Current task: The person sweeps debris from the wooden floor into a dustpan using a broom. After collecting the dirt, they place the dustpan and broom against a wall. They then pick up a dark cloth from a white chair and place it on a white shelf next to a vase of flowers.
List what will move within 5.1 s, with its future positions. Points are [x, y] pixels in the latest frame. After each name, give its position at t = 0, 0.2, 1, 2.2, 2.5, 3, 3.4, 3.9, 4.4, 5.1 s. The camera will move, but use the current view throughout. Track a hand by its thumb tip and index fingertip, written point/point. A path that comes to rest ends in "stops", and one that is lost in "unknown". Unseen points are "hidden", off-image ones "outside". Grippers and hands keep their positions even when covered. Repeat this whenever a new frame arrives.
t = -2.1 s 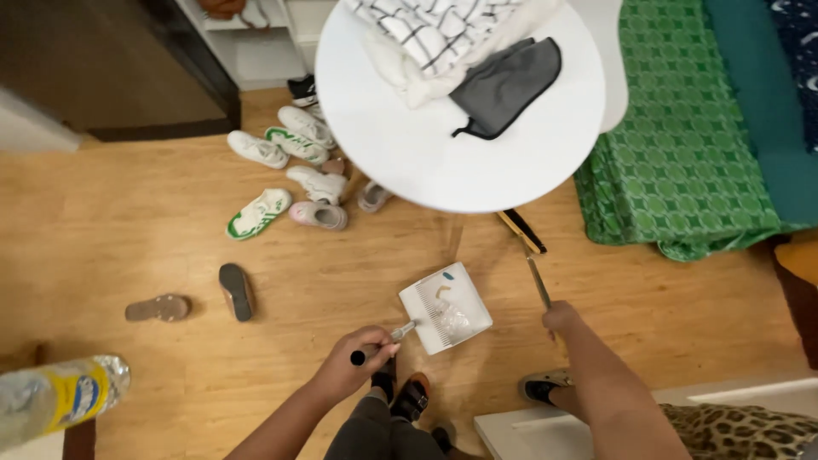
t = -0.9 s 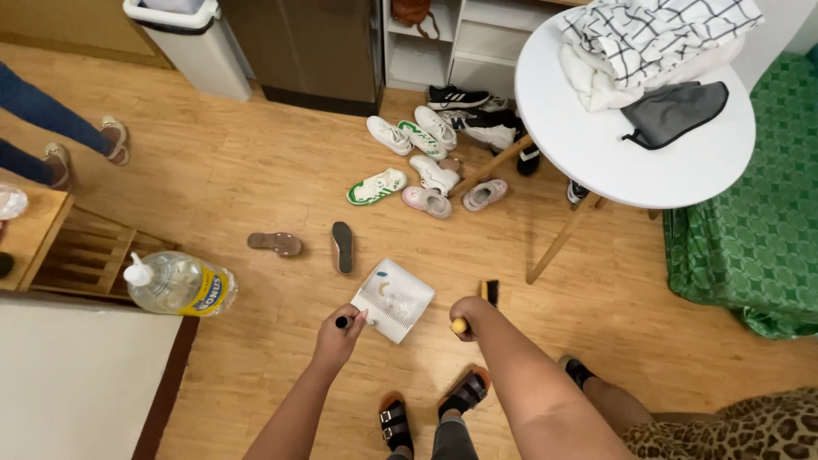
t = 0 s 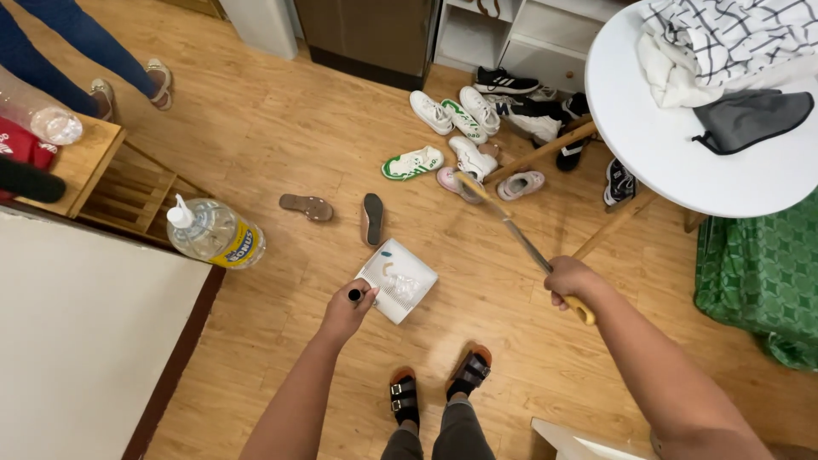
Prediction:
broom with yellow grip: [518, 234] [519, 254] [518, 244] [519, 272] [478, 271] [389, 226] [414, 242] [466, 216] [326, 231] [436, 219]
white long-handled dustpan: [396, 281] [398, 277] [408, 263] [407, 246] [396, 245] [352, 260] [340, 249] [350, 225] [339, 250] [333, 248]
brown flat sandal: [307, 207] [307, 207] [307, 207] [307, 207] [307, 207] [307, 207] [307, 207] [307, 207] [307, 207] [342, 147]
dark-soled sandal: [372, 218] [372, 218] [372, 218] [372, 218] [372, 218] [372, 218] [376, 194] [438, 170] stops
small pink shoe: [459, 185] [459, 185] [463, 175] [449, 170] [449, 170] [449, 170] [449, 170] [466, 166] stops
left hand: [377, 290]/[371, 298] [373, 287]/[367, 295] [377, 263]/[373, 273] [382, 251]/[375, 260] [362, 265]/[358, 269] [283, 296]/[283, 303] [264, 291]/[266, 298] [274, 282]/[275, 289] [269, 298]/[272, 303] [274, 286]/[276, 291]
right hand: [544, 286]/[545, 284] [520, 295]/[527, 297] [558, 316]/[557, 293] [540, 326]/[539, 309] [540, 332]/[530, 310] [419, 278]/[410, 269] [439, 284]/[438, 286] [481, 271]/[487, 260] [359, 274]/[356, 270] [433, 259]/[436, 255]

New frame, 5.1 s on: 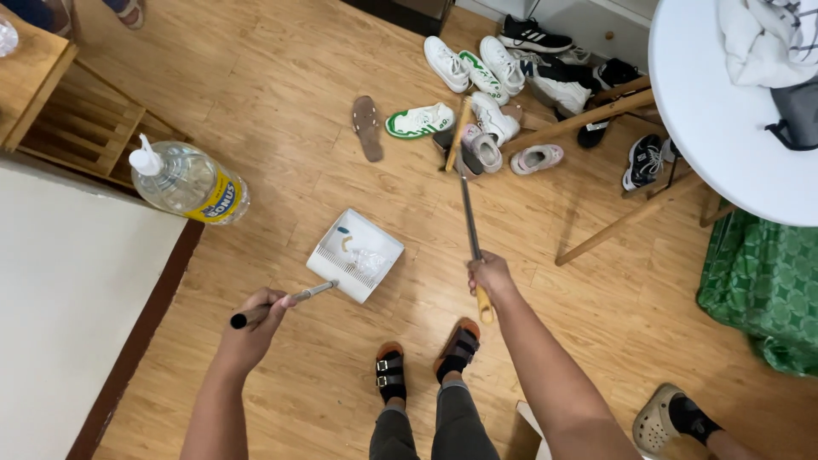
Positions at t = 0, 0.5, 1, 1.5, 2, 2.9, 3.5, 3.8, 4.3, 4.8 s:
broom with yellow grip: [469, 217] [344, 207] [473, 217] [573, 238] [505, 273] [510, 298] [596, 284] [535, 304] [584, 280] [529, 268]
white long-handled dustpan: [355, 256] [342, 252] [377, 232] [430, 221] [450, 224] [454, 228] [469, 230] [465, 231] [459, 224] [460, 215]
left hand: [286, 300]/[289, 305] [286, 286]/[286, 292] [302, 257]/[302, 267] [369, 223]/[364, 235] [404, 211]/[401, 218] [422, 217]/[413, 225] [428, 223]/[421, 229] [430, 220]/[423, 227] [428, 225]/[422, 232] [437, 218]/[427, 223]
right hand: [464, 265]/[466, 257] [363, 251]/[362, 247] [466, 271]/[475, 262] [571, 346]/[586, 323] [520, 359]/[516, 342] [549, 376]/[548, 348] [588, 341]/[591, 335] [560, 390]/[556, 357] [608, 357]/[608, 334] [586, 328]/[573, 306]

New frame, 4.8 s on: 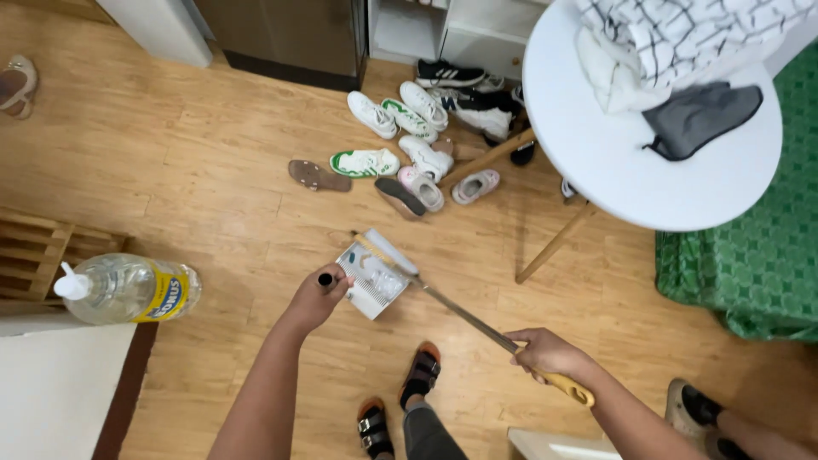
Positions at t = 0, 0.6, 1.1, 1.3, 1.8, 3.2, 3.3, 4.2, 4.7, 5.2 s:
broom with yellow grip: [458, 309] [444, 285] [427, 239] [387, 252] [276, 309] [43, 335] [12, 349] outside [41, 352] [41, 352]
white long-handled dustpan: [374, 273] [378, 272] [349, 287] [321, 299] [255, 332] [101, 364] [94, 369] [127, 360] [170, 345] [170, 345]
left hand: [353, 281]/[344, 287] [356, 277]/[343, 289] [311, 301]/[303, 313] [277, 316]/[269, 328] [201, 353]/[197, 361] outside outside [35, 349]/[9, 353] [147, 347]/[142, 352] [216, 303]/[216, 293]
right hand: [516, 362]/[505, 339] [483, 326]/[477, 309] [453, 259]/[461, 260] [407, 269]/[418, 271] [321, 319]/[324, 315] [31, 299]/[42, 322] [8, 312]/[21, 336] [9, 339]/[6, 322] [122, 267]/[108, 269] [227, 257]/[227, 253]

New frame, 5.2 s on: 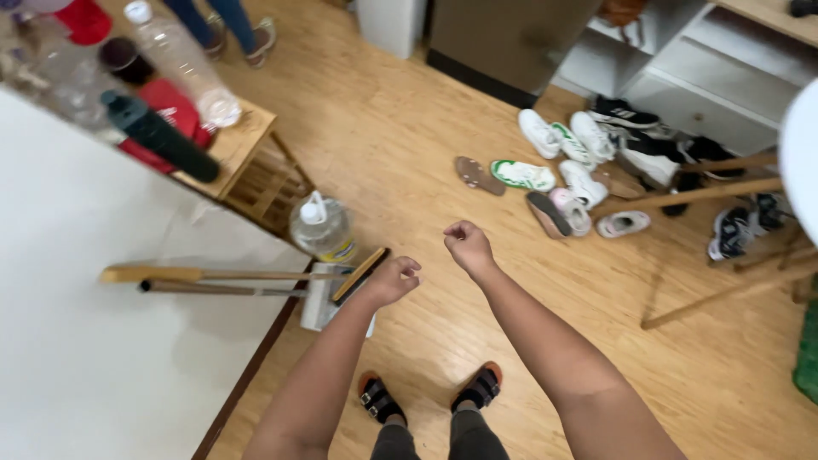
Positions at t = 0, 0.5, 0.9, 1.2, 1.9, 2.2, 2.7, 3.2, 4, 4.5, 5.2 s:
dark gray cloth: outside outside outside outside outside outside outside outside outside [750, 214] [636, 205]
left hand: [421, 280]/[417, 269] [553, 290]/[551, 258] [629, 296]/[626, 262] [663, 292]/[662, 260] outside outside outside outside outside [708, 182]/[707, 151] [588, 197]/[570, 192]
right hand: [448, 239]/[447, 234] [591, 267]/[605, 246] [683, 278]/[705, 257] [753, 288]/[783, 271] outside outside outside outside [796, 258]/outside [714, 209]/[703, 191] [614, 177]/[597, 185]

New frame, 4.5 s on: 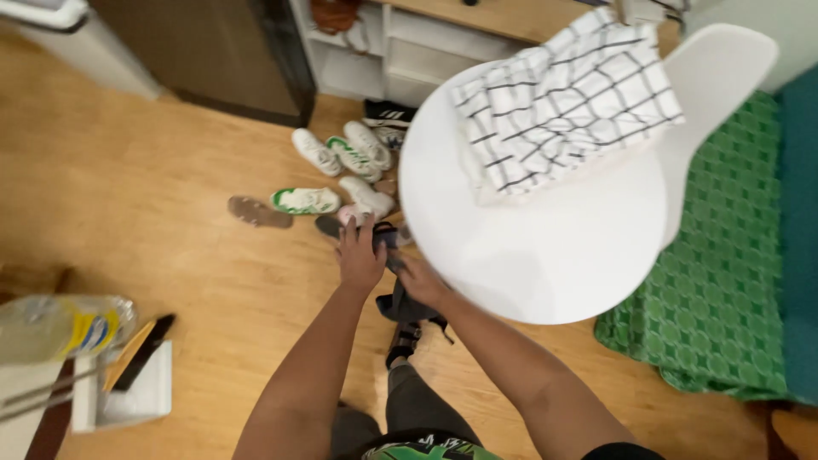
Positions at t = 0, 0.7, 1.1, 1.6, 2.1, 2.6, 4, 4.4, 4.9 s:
dark gray cloth: [403, 281] [284, 307] [181, 370] outside outside outside outside outside hidden
left hand: [382, 245]/[372, 214] [245, 303]/[233, 298] [161, 379]/[151, 377] outside outside outside outside unknown
right hand: [395, 269]/[390, 250] [273, 271]/[269, 279] [196, 337]/[203, 334] [81, 441]/[77, 444] outside outside outside outside unknown

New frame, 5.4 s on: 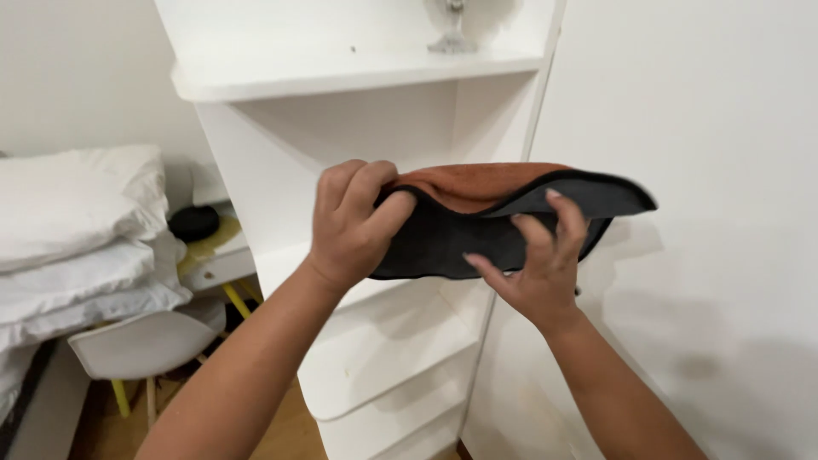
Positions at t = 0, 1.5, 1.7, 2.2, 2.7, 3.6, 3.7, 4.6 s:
dark gray cloth: [492, 224] [329, 110] [288, 109] stops
glass vase of flowers: [452, 15] [452, 15] [452, 15] [452, 15] [452, 15] outside outside outside
left hand: [402, 198]/[402, 195] [309, 85]/[299, 91] [413, 79]/[396, 78] [519, 22]/[447, 16] [480, 14]/[398, 20] [493, 4]/[436, 7] [498, 7]/[445, 10] [545, 0]/outside
right hand: [477, 250]/[526, 214] [362, 65]/[377, 73] [449, 72]/[472, 82] [494, 61]/[558, 38] [472, 35]/[517, 19] [486, 27]/[500, 27] [493, 29]/[505, 30] [539, 23]/[544, 20]

